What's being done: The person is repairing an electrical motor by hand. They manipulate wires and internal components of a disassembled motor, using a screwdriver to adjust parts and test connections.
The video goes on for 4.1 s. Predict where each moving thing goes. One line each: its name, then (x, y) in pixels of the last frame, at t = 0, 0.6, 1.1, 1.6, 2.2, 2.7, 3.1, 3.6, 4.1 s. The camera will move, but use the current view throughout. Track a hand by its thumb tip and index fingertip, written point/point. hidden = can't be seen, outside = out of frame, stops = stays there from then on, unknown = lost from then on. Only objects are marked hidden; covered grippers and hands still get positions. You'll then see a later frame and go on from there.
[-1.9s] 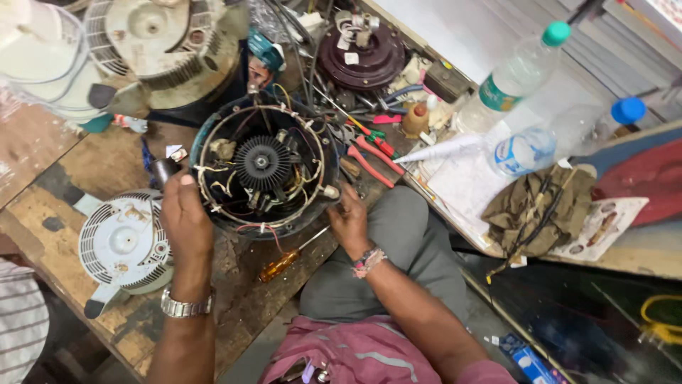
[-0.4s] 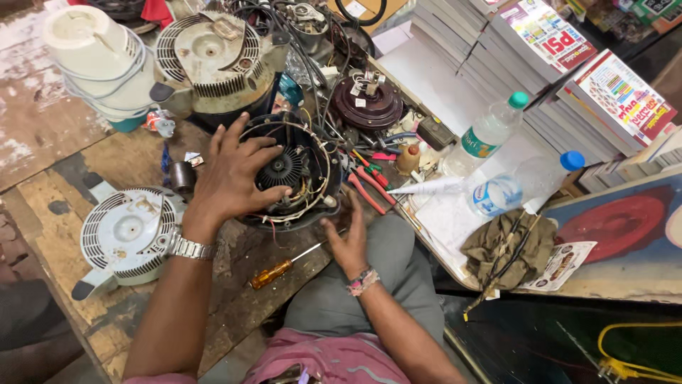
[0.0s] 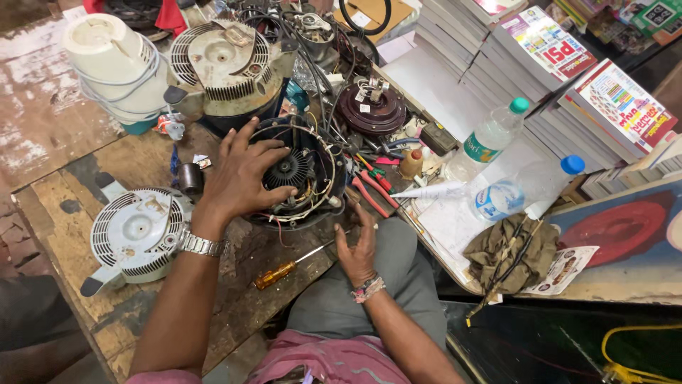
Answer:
left hand: (293, 193)/(286, 150) (291, 194)/(289, 150) (284, 196)/(291, 152) (276, 169)/(271, 138) (294, 197)/(281, 141) (288, 197)/(283, 144) (272, 172)/(270, 130) (292, 194)/(282, 147) (264, 179)/(278, 142)

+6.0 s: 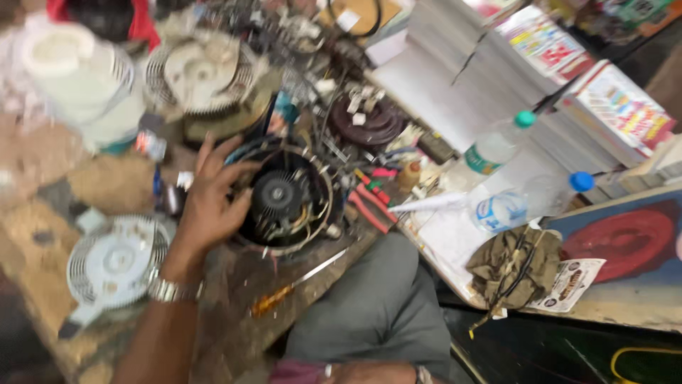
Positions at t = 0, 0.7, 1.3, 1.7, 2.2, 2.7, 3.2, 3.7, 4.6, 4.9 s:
left hand: (247, 195)/(256, 166) (249, 192)/(256, 164) (256, 198)/(257, 173) (259, 199)/(257, 173) (262, 198)/(257, 170) (265, 198)/(259, 170) (259, 197)/(254, 169) (258, 196)/(251, 168) (257, 190)/(247, 163) (254, 186)/(246, 162)
right hand: outside outside outside outside outside outside (351, 301)/(355, 270) (342, 289)/(346, 285) stops

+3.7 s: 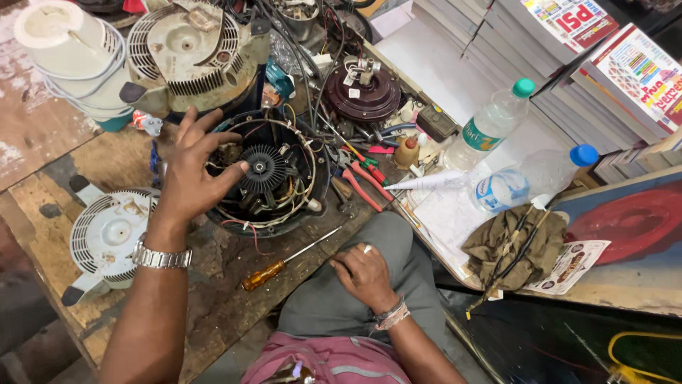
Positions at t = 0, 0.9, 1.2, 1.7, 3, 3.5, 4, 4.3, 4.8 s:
left hand: (244, 168)/(236, 140) (241, 162)/(230, 134) (239, 159)/(230, 134) (234, 151)/(226, 134) (229, 146)/(215, 124) (235, 148)/(222, 124) stops
right hand: (332, 264)/(336, 260) (334, 262)/(338, 259) (335, 260)/(339, 257) (334, 259)/(338, 255) (455, 184)/(391, 155) (466, 174)/(406, 139) (358, 210)/(354, 211) (366, 206)/(359, 206) (359, 192)/(357, 182)

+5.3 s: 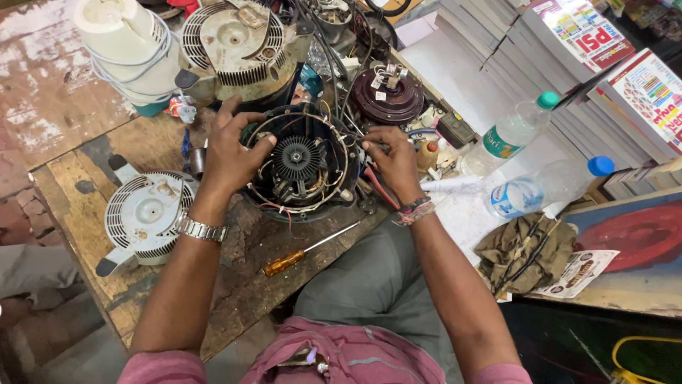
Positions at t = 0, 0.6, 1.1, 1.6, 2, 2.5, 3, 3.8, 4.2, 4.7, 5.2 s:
right hand: (365, 143)/(367, 136) (352, 138)/(348, 126) (351, 126)/(355, 122) (344, 127)/(347, 122) (367, 119)/(365, 113) (360, 143)/(368, 131) (362, 140)/(361, 132) (357, 138)/(358, 124) (354, 144)/(360, 133) (375, 147)/(361, 128) (371, 148)/(365, 138)

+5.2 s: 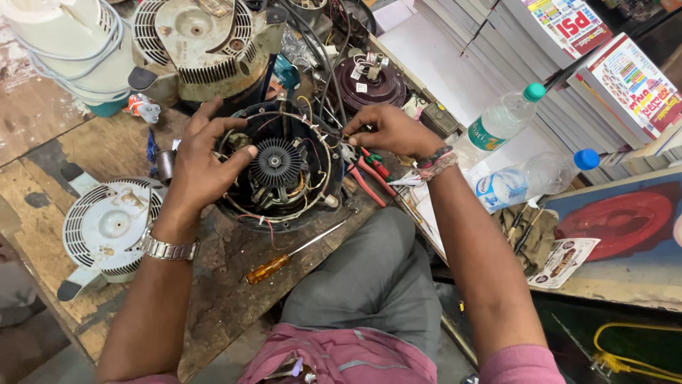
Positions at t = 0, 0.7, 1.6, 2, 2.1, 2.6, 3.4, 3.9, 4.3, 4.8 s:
left hand: (252, 152)/(241, 124) (252, 150)/(241, 123) (250, 149)/(240, 123) (251, 150)/(240, 124) (251, 150)/(240, 124) (252, 148)/(241, 122) (279, 190)/(269, 130) (277, 192)/(269, 133) (281, 191)/(269, 130) (239, 161)/(254, 119)
right hand: (352, 144)/(345, 134) (349, 143)/(352, 135) (376, 164)/(371, 167) (377, 172)/(372, 178) (376, 173)/(373, 180) (364, 189)/(356, 181) (412, 223)/(488, 225) (308, 252)/(331, 228) (292, 277)/(308, 252) (402, 198)/(458, 180)

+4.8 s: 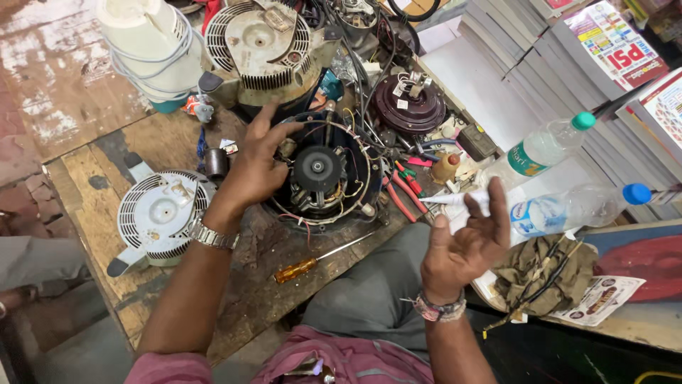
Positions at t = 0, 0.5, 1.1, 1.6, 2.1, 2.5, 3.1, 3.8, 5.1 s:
left hand: (283, 164)/(302, 126) (287, 150)/(295, 140) (287, 158)/(308, 137) (279, 137)/(269, 108) (280, 132)/(269, 113) (276, 128)/(260, 109) (276, 133)/(264, 114) (280, 135)/(270, 118) (209, 119)/(182, 99)
right hand: (441, 215)/(501, 202) (394, 221)/(411, 204) (389, 220)/(404, 202) (391, 220)/(399, 205) (392, 220)/(399, 205) (395, 215)/(423, 197) stops

